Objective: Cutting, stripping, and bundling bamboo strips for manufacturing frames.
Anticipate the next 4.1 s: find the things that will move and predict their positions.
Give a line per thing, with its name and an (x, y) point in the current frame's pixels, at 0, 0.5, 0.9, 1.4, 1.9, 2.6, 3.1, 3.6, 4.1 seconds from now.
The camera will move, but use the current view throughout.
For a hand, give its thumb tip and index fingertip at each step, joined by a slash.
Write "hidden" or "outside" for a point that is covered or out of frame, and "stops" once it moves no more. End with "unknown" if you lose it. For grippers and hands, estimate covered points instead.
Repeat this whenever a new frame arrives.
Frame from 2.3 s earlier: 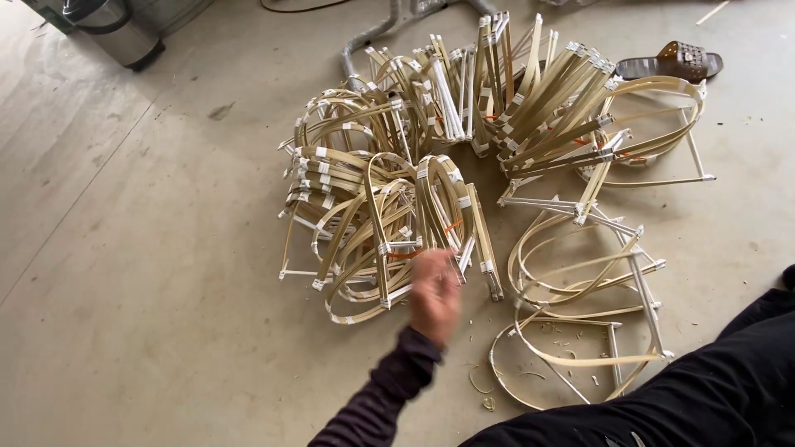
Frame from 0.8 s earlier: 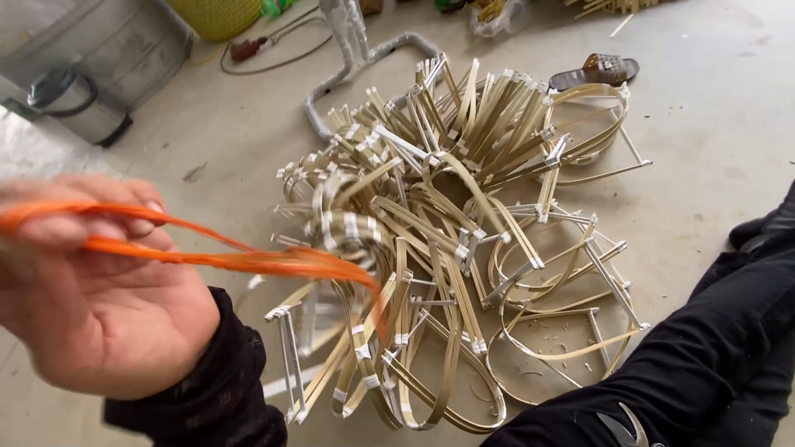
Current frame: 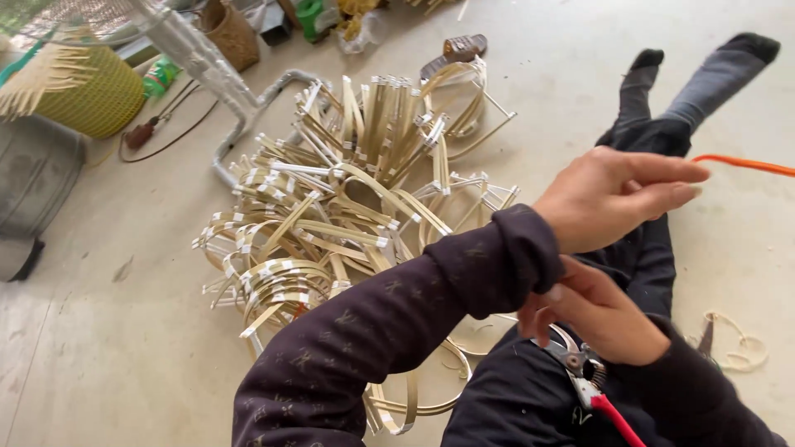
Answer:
long orange plastic string: (739, 163) outside (657, 255) (685, 188) (773, 230) (787, 301) (752, 291) outside outside
left hand: (690, 189)/(704, 173) (608, 283)/(618, 193) (508, 278)/(522, 278) (516, 161)/(540, 181) (511, 174)/(505, 166) (539, 326)/(553, 323) (602, 434)/(638, 446) (552, 353)/(563, 360) (503, 317)/(508, 322)
right hand: (548, 280)/(525, 287) (675, 204)/(643, 216) outside outside outside (679, 356)/(625, 350) (650, 421)/(622, 393) (673, 403)/(653, 377) (755, 427)/(750, 400)

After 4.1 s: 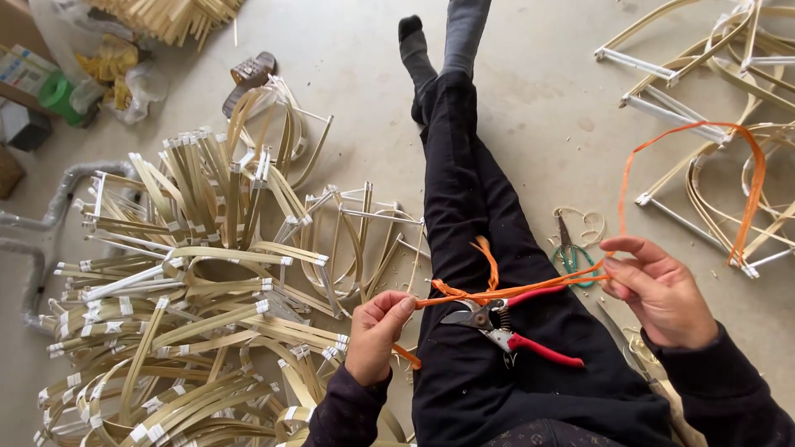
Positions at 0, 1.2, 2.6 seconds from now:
long orange plastic string: (625, 186) (601, 171) (587, 281)
left hand: (409, 303)/(417, 304) (489, 283)/(500, 290) (428, 275)/(435, 260)
right hand: (614, 269)/(602, 251) (525, 304)/(526, 301) (469, 318)/(486, 323)

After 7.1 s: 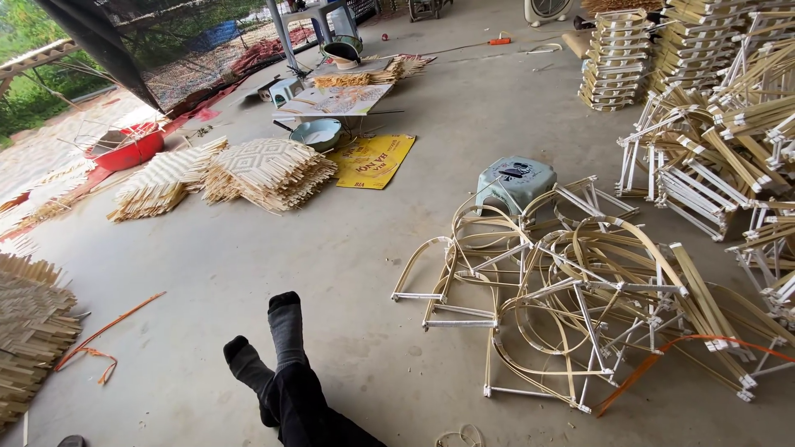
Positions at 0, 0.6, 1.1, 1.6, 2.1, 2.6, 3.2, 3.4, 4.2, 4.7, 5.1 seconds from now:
D-shaped bamboo frame with white crossbar: hidden (360, 427) outside outside outside outside outside outside outside outside outside

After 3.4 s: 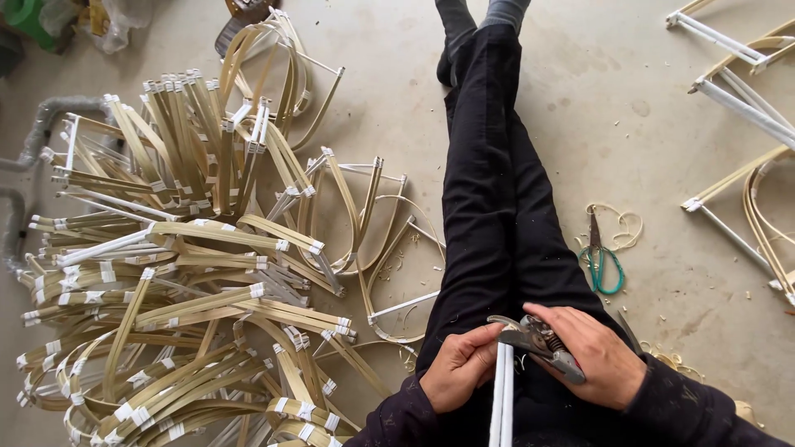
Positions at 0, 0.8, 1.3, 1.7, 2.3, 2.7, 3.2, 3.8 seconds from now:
red-handled pruning shears: (547, 345) (561, 291) (533, 292) (622, 290) (699, 268) (612, 345) (553, 344) (548, 345)
D-shaped bamboo frame with white crossbar: (502, 391) (407, 325) (495, 341) (496, 360) (508, 368) (511, 373) (516, 383) (497, 386)
left hand: (500, 346)/(520, 332) (334, 295)/(333, 256) (489, 316)/(487, 283) (494, 312)/(510, 297) (497, 321)/(512, 316) (497, 327)/(511, 312) (500, 338)/(514, 330) (494, 339)/(510, 321)
right hand: (539, 354)/(529, 301) (524, 311)/(516, 290) (498, 311)/(495, 302) (605, 287)/(623, 235) (626, 277)/(646, 237) (590, 333)/(587, 288) (559, 350)/(547, 314) (542, 359)/(534, 306)

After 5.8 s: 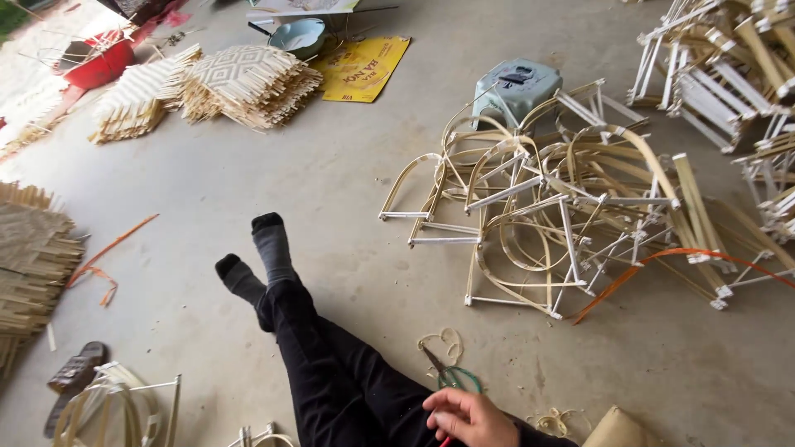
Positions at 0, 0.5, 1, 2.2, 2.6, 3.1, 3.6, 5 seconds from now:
red-handled pruning shears: (445, 440) outside stops
D-shaped bamboo frame with white crossbar: hidden hidden outside outside outside outside hidden (411, 319)
right hand: (442, 413)/(431, 403) outside outside outside outside outside (513, 350)/(503, 349) (395, 423)/(383, 417)

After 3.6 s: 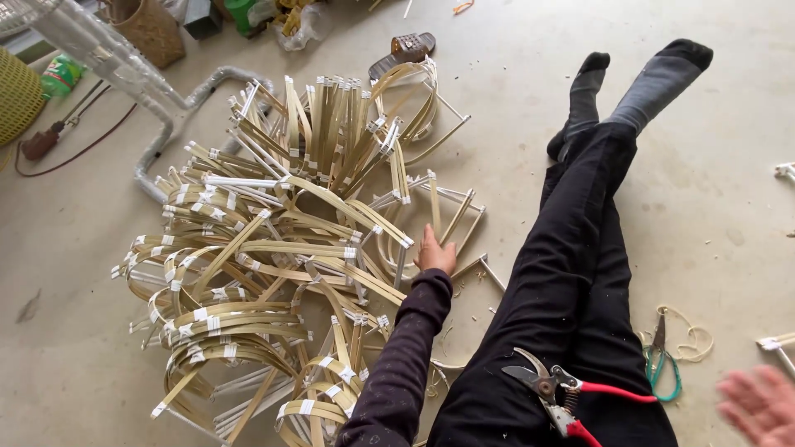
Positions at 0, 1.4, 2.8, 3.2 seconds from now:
red-handled pruning shears: (559, 395) (559, 395) (747, 384) (653, 400)
D-shaped bamboo frame with white crossbar: (429, 230) (656, 357) (585, 415) (587, 422)
left hand: (452, 242)/(426, 224) (580, 392)/(603, 406) (564, 367)/(585, 359) (562, 370)/(580, 362)
right hand: (749, 393)/(729, 375) (641, 338)/(627, 318) (686, 390)/(721, 342) (648, 423)/(647, 358)

